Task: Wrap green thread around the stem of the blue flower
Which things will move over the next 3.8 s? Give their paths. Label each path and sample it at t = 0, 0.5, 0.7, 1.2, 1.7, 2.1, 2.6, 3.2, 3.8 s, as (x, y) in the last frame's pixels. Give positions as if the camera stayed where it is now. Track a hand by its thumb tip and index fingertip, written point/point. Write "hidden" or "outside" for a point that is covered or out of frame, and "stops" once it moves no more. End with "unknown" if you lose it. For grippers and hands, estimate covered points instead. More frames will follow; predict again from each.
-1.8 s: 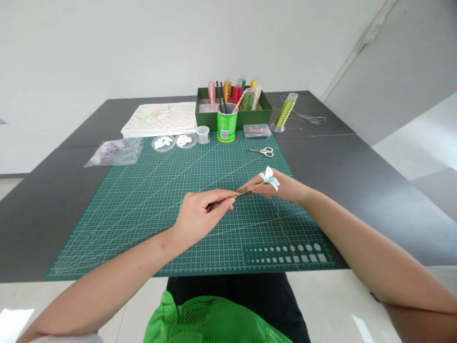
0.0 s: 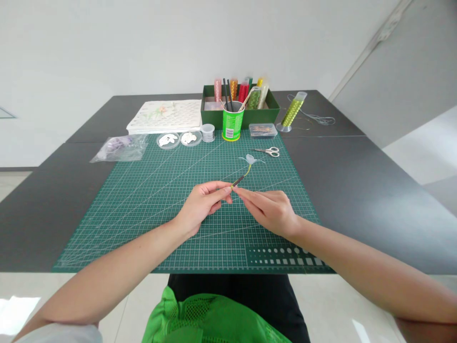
light blue flower on a stem: (240, 179) (242, 179) (238, 176) (243, 186) (255, 215) (257, 216) (254, 198) (237, 174) (251, 201)
green thread strand: (291, 246) (293, 246) (294, 246) (297, 245) (290, 225) (289, 224) (284, 221) (285, 228) (294, 234)
left hand: (234, 188)/(238, 188) (235, 188)/(238, 189) (233, 185)/(236, 186) (233, 194)/(237, 195) (242, 217)/(248, 218) (243, 217)/(247, 218) (239, 203)/(241, 201) (225, 186)/(231, 180) (236, 206)/(244, 205)
right hand: (244, 198)/(230, 192) (247, 192)/(234, 186) (244, 193)/(239, 192) (247, 208)/(231, 205) (254, 190)/(242, 188) (250, 185)/(244, 187) (246, 196)/(240, 197) (245, 216)/(238, 217) (268, 194)/(240, 185)

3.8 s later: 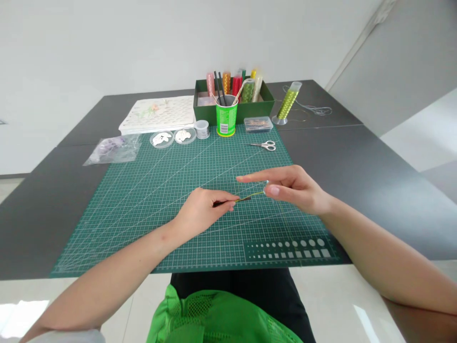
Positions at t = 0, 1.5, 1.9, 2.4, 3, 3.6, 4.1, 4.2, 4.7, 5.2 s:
light blue flower on a stem: (247, 197) (243, 183) (240, 180) (236, 175) (248, 203) (253, 206) (252, 204) (255, 212) (257, 226) (252, 203)
green thread strand: (290, 229) (280, 209) (273, 212) (287, 238) (285, 230) (287, 224) (285, 220) (287, 222) (289, 220) (290, 218)
left hand: (233, 202)/(241, 201) (229, 191)/(237, 188) (229, 189)/(235, 185) (224, 186)/(230, 182) (234, 208)/(238, 213) (238, 211)/(243, 213) (239, 211)/(241, 214) (241, 216)/(243, 221) (246, 227)/(244, 238) (238, 209)/(239, 214)
right hand: (262, 189)/(234, 181) (262, 156)/(240, 187) (251, 168)/(242, 169) (235, 200)/(230, 208) (255, 183)/(242, 183) (244, 180)/(239, 182) (241, 182)/(236, 183) (242, 181)/(235, 181) (244, 181)/(232, 178) (247, 175)/(239, 174)

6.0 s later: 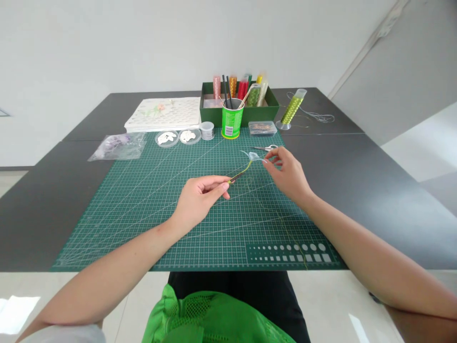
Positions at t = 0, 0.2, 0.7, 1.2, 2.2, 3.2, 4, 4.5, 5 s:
light blue flower on a stem: (239, 174) (237, 172) (239, 175) (240, 176) (239, 175) (257, 219) (255, 225) (259, 220) (241, 178)
green thread strand: (275, 212) (274, 213) (292, 239) (296, 241) (295, 240) (292, 232) (287, 234) (289, 226) (282, 214)
left hand: (230, 184)/(235, 183) (231, 184)/(235, 182) (232, 185)/(237, 182) (231, 185)/(238, 182) (230, 185)/(237, 180) (243, 220)/(247, 226) (243, 225)/(241, 238) (244, 221)/(247, 229) (231, 188)/(235, 189)
right hand: (264, 159)/(266, 162) (264, 170)/(257, 172) (245, 192)/(232, 188) (244, 194)/(232, 188) (234, 196)/(223, 185) (253, 182)/(239, 182) (251, 204)/(233, 200) (250, 179)/(238, 178) (248, 188)/(240, 189)

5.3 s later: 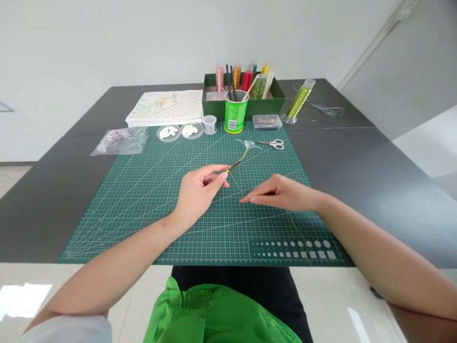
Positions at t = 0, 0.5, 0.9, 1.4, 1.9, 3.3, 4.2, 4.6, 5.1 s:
light blue flower on a stem: (236, 164) (247, 189) (256, 202) (261, 212) (261, 201) (243, 171) (248, 174) (250, 177) (250, 181)
green thread strand: (291, 220) (300, 229) (292, 212) (289, 216) (290, 214) (290, 234) (302, 240) stops
left hand: (228, 174)/(231, 169) (237, 193)/(240, 197) (243, 204)/(246, 205) (247, 213)/(252, 215) (245, 203)/(249, 204) (232, 181)/(240, 173) (238, 183)/(247, 180) (238, 182)/(245, 187) (243, 184)/(242, 196)
right hand: (249, 202)/(239, 203) (270, 197)/(243, 196) (296, 164)/(246, 173) (297, 153)/(245, 179) (288, 147)/(248, 178) (236, 182)/(229, 172) (241, 178)/(255, 189) (244, 178)/(267, 192) (241, 184)/(271, 197)

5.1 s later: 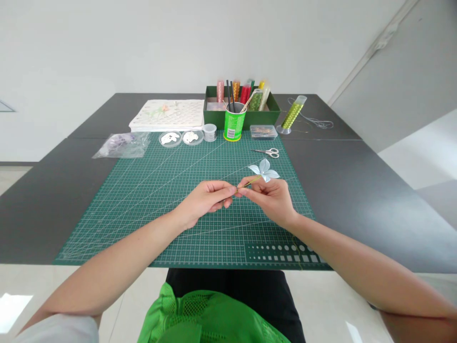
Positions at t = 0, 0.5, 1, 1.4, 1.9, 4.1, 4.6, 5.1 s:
light blue flower on a stem: (246, 186) (237, 173) (238, 175) (248, 197) (254, 213) (218, 153) (198, 138) (239, 168)
green thread strand: (296, 242) (292, 240) (295, 242) (295, 232) (289, 223) hidden (239, 204) (264, 226)
left hand: (240, 189)/(239, 200) (232, 178)/(234, 189) (232, 180)/(232, 192) (238, 199)/(234, 213) (241, 213)/(247, 219) (212, 163)/(216, 156) (196, 147)/(202, 143) (226, 179)/(235, 175)
right hand: (238, 189)/(266, 201) (242, 192)/(240, 198) (242, 202)/(236, 204) (260, 191)/(250, 188) (255, 179)/(247, 175) unknown

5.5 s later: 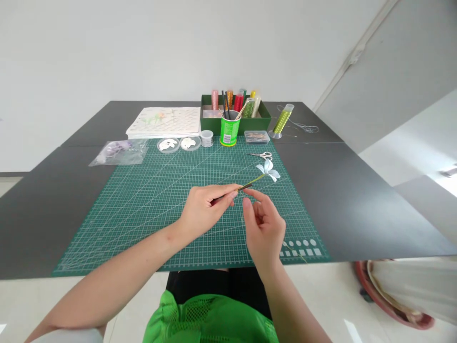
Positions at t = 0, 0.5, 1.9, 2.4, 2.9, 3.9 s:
light blue flower on a stem: (247, 185) (247, 189) (240, 176) (232, 174) (248, 202) (247, 189)
green thread strand: (239, 210) (241, 211) (273, 212) (277, 214) (282, 209) (276, 214)
left hand: (235, 193)/(244, 188) (234, 196)/(237, 196) (227, 183)/(230, 177) (222, 182)/(228, 180) (236, 205)/(244, 206) (235, 193)/(237, 187)
right hand: (245, 199)/(239, 193) (251, 220)/(245, 227) (237, 193)/(232, 194) (246, 204)/(238, 205) (245, 183)/(236, 181) (241, 186)/(236, 187)

